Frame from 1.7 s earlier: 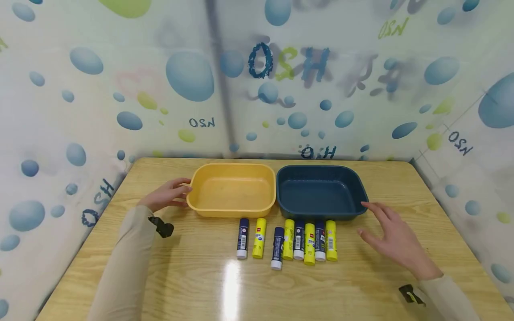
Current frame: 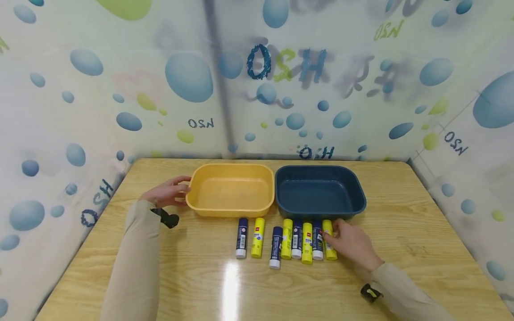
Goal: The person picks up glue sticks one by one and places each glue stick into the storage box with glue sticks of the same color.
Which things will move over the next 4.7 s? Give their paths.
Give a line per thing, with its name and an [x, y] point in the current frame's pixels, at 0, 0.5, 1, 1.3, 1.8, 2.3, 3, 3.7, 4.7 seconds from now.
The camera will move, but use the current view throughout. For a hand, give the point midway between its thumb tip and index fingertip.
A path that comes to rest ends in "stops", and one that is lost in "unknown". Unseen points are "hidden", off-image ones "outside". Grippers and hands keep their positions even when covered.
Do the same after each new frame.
yellow glue stick: [329, 240] [330, 244] [324, 244] [324, 242] [319, 221] [306, 192] [297, 186] [287, 193] [284, 192]
right hand: [325, 235] [324, 238] [318, 238] [318, 234] [314, 213] [302, 186] [293, 184] [283, 189] [286, 186]

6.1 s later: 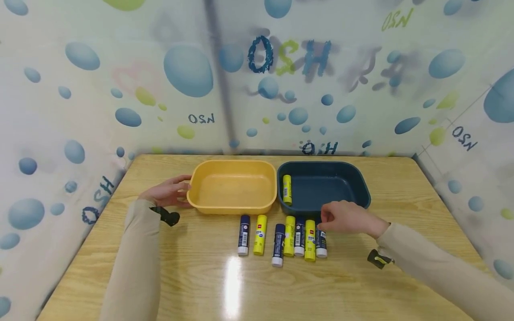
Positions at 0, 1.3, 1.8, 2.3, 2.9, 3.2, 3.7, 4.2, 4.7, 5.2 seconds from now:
navy glue stick with white base: [320, 239] [322, 239] [324, 239] [318, 237] [299, 213] [288, 198] [272, 186] [263, 177] [252, 182] [246, 183]
right hand: [318, 228] [316, 238] [319, 238] [312, 236] [294, 212] [282, 197] [267, 185] [257, 178] [245, 183] [240, 184]

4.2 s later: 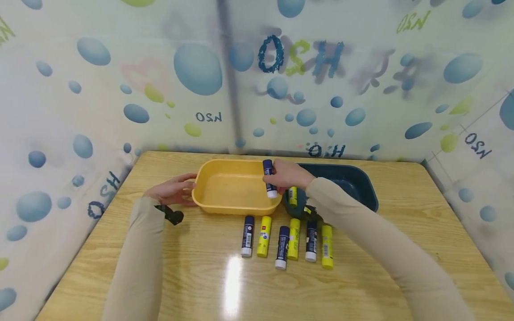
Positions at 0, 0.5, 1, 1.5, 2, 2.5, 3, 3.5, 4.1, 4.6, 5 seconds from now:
navy glue stick with white base: [270, 178] [258, 183] [252, 183] stops
yellow glue stick: [327, 246] [327, 246] [327, 246] [327, 246] [327, 246] [327, 246] [327, 246] [327, 246] [337, 250] [334, 248] [333, 246]
right hand: [264, 179] [251, 184] [245, 184] [244, 187] [247, 184] [250, 197] [290, 224] [319, 237] [330, 243] [326, 243] [323, 240]

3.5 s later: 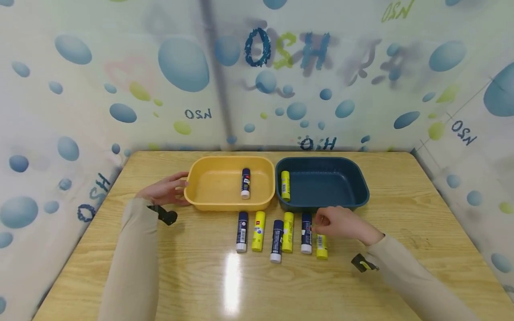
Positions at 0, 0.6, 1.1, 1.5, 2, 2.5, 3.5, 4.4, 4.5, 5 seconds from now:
yellow glue stick: [322, 243] [325, 239] [323, 238] [322, 237] [323, 225] [320, 204] [303, 186] [294, 186] stops
right hand: [312, 230] [322, 235] [319, 236] [316, 233] [315, 223] [312, 202] [297, 182] [289, 180] [288, 179] [289, 184]

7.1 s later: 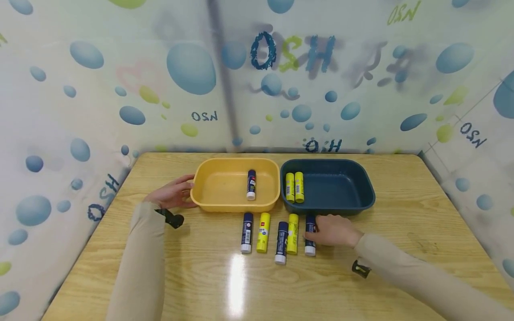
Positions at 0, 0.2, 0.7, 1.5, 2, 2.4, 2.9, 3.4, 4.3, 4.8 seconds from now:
navy glue stick with white base: [310, 235] [309, 235] [313, 234] [312, 236] [307, 235] [296, 232] [281, 226] [272, 209] [261, 187] [258, 180]
right hand: [308, 237] [307, 237] [306, 234] [304, 232] [298, 234] [289, 233] [272, 225] [265, 211] [254, 188] [252, 179]

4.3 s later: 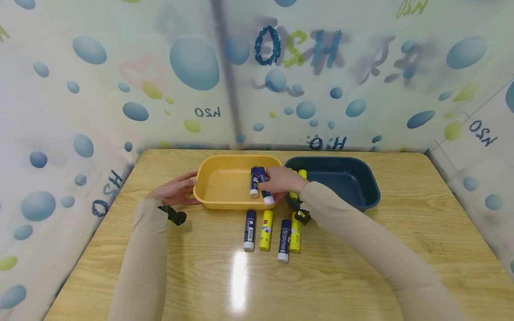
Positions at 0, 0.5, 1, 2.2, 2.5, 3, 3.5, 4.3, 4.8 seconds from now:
yellow glue stick: [296, 235] [296, 235] [296, 235] [296, 235] [296, 235] [296, 235] [296, 235] [299, 237] [305, 246]
right hand: [257, 185] [255, 176] [256, 180] [254, 184] [258, 194] [273, 217] [290, 240] [289, 239] [291, 248]

